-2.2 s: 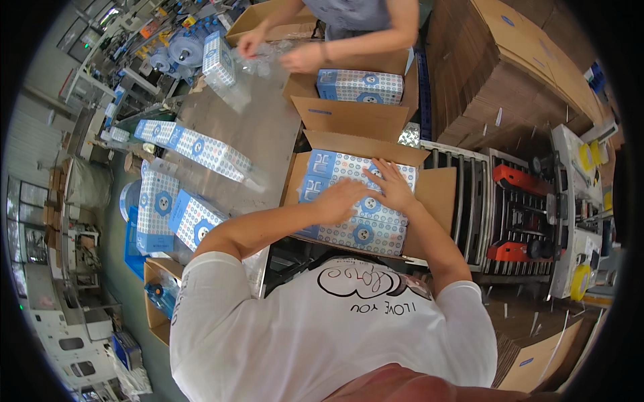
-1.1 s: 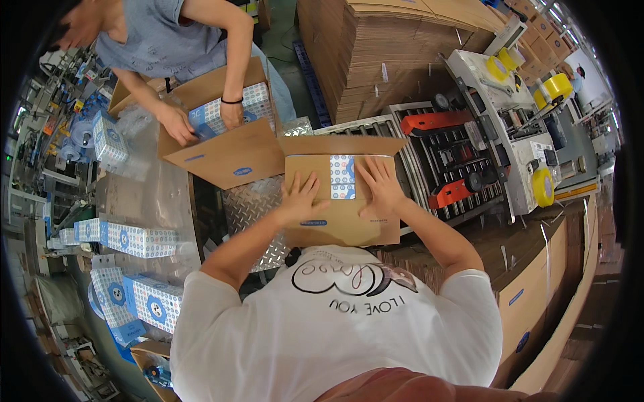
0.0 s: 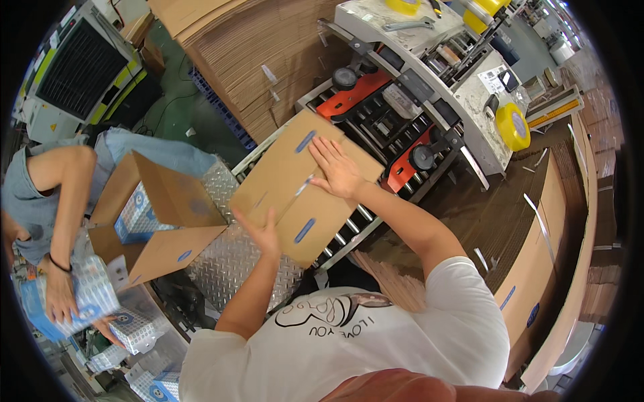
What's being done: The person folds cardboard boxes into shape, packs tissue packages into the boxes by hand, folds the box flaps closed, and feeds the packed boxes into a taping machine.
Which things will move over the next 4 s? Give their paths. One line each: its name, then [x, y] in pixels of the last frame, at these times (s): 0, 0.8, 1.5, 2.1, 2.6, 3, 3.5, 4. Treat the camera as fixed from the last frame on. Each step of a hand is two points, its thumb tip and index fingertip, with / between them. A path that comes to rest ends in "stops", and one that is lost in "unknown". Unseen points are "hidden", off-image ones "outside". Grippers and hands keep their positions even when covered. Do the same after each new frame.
brown cardboard box: [304, 187] [385, 159] [385, 159] hidden hidden hidden hidden hidden
brown cardboard box: hidden [532, 307] [526, 346] [218, 343] [203, 341] [189, 343] [185, 353] [196, 311]
left hand: [270, 210]/[235, 206] [310, 243]/[287, 218] [242, 264]/[223, 243] [199, 333]/[191, 330] [158, 316]/[150, 308] [193, 331]/[194, 317] [177, 308]/[143, 305] [156, 312]/[152, 305]
right hand: [314, 176]/[314, 144] [462, 313]/[493, 278] [524, 306]/[529, 299] [371, 267]/[440, 210] [313, 264]/[306, 234] [242, 343]/[231, 299] [219, 311]/[197, 294] [289, 235]/[293, 241]

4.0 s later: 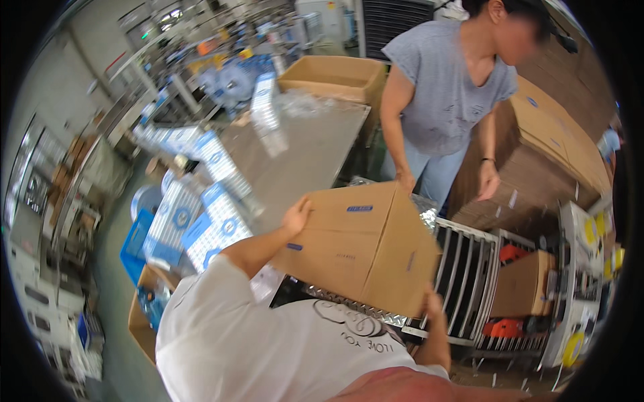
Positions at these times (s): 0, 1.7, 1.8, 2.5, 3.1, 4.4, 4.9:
brown cardboard box: [357, 246] [362, 259] stops
blue and white tissue pack: [227, 214] [219, 208] [220, 199] [365, 224] [328, 270] [328, 270] hidden
blue and white tissue pack: [219, 163] [256, 162] [259, 148] [247, 125] [353, 269] hidden hidden
blue and white tissue pack: hidden [224, 172] [224, 172] [224, 172] [224, 172] [265, 142] [375, 250]
blue and white tissue pack: hidden [200, 150] [200, 150] [200, 150] [200, 150] [328, 217] [354, 294]
left hand: [315, 205]/[312, 197] [218, 214]/[219, 192] [209, 207]/[207, 185] [322, 244]/[325, 211] [276, 175]/[277, 165] [321, 238]/[328, 187] [357, 315]/[371, 292]
right hand: [430, 288]/[423, 294] [272, 166]/[291, 143] [268, 169]/[290, 144] [359, 157]/[360, 93] [342, 257]/[333, 248] [317, 163]/[313, 106] [382, 263]/[367, 241]

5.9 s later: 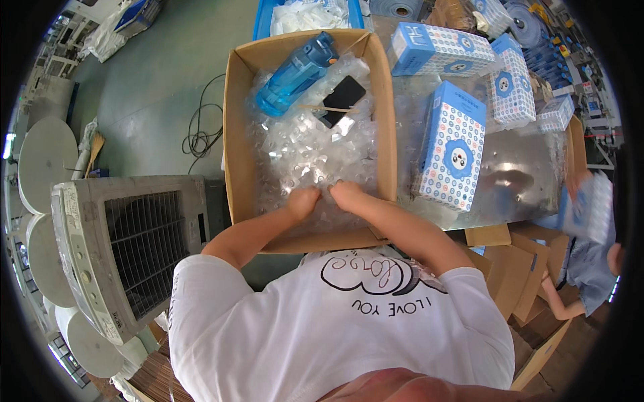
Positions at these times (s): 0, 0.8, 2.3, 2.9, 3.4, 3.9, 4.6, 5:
blue and white tissue pack: [453, 147] [453, 147] [453, 147] [497, 154] [502, 137] [470, 127] [479, 170] [551, 253]
blue and white tissue pack: [511, 82] [511, 82] [511, 82] [511, 82] [511, 82] [518, 137] [524, 188] [575, 317]
clear plastic hook: [310, 187] [417, 181] [381, 105] hidden hidden hidden hidden hidden
clear plastic hook: [330, 187] [467, 223] hidden hidden hidden hidden hidden hidden
left hand: [319, 199]/[316, 196] [410, 162]/[416, 169] [383, 104]/[376, 90] [505, 204]/[514, 161] [449, 203]/[458, 184] [460, 164]/[486, 154] [469, 199]/[509, 190] [538, 247]/[568, 221]
right hand: [340, 198]/[336, 187] [477, 220]/[474, 218] [501, 176]/[501, 168] [496, 157]/[476, 151] [518, 161]/[524, 136] [511, 144]/[530, 119] [520, 190]/[543, 170] [562, 327]/[568, 347]

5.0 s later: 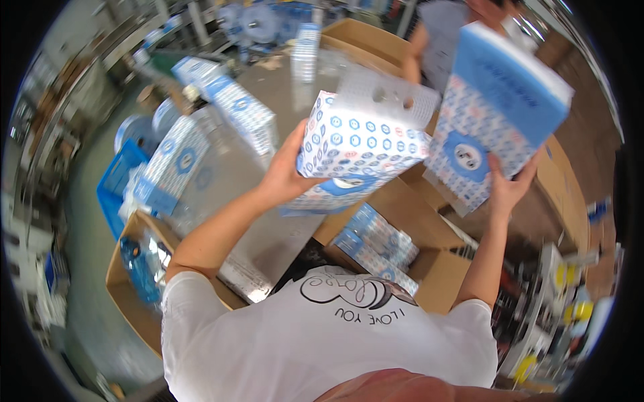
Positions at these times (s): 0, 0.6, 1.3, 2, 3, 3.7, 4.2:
brown cardboard box: [390, 246] [390, 246] [411, 259] [432, 269] [503, 292] [510, 305] [510, 305]
brown cardboard box: hidden hidden outside outside outside outside [478, 374]
blue and white tissue pack: [354, 156] [387, 255] [412, 264] hidden hidden hidden hidden
blue and white tissue pack: [493, 121] [418, 231] [430, 246] hidden hidden hidden hidden
left hand: [327, 180]/[314, 123] [385, 270]/[406, 250] [373, 199]/[373, 193] [415, 240]/[413, 216] [486, 274]/[480, 252] [401, 264]/[406, 245] [425, 299]/[464, 267]
right hand: [491, 153]/[534, 141] [419, 253]/[424, 229] [457, 288]/[469, 288] [460, 269]/[479, 257] [486, 285]/[497, 283] outside outside

